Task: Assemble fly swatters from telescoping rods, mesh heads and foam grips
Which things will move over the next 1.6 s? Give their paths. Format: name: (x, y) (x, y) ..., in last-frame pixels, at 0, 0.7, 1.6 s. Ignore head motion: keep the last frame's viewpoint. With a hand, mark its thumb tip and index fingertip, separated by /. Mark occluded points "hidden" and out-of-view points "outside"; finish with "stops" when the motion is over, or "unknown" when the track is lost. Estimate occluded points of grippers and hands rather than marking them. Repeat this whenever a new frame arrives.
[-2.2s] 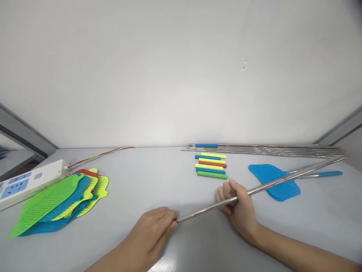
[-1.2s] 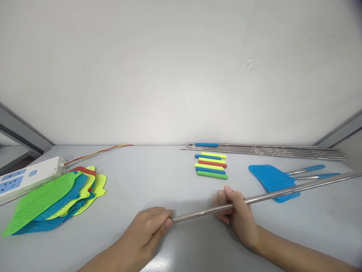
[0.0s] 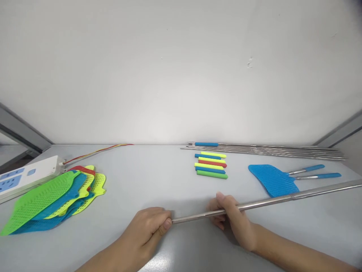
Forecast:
silver telescoping rod: (266, 202) (265, 195) (242, 182)
right hand: (219, 194)/(225, 219) (219, 188)/(227, 214) (234, 165)/(234, 182)

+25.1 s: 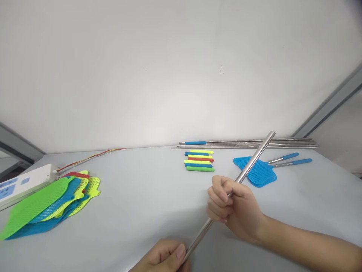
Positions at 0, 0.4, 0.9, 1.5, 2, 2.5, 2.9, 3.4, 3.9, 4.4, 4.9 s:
silver telescoping rod: (229, 195) (233, 186) (232, 186) (237, 193) (232, 199) (230, 197) (231, 199) (221, 201) (214, 207) (216, 207) (205, 208)
right hand: (221, 195)/(230, 200) (227, 181)/(237, 186) (225, 182)/(233, 184) (227, 195)/(237, 202) (218, 206)/(228, 215) (216, 202)/(224, 209) (217, 203)/(226, 212) (211, 199)/(219, 206) (207, 202)/(212, 207) (195, 214)/(191, 222) (206, 181)/(204, 180)

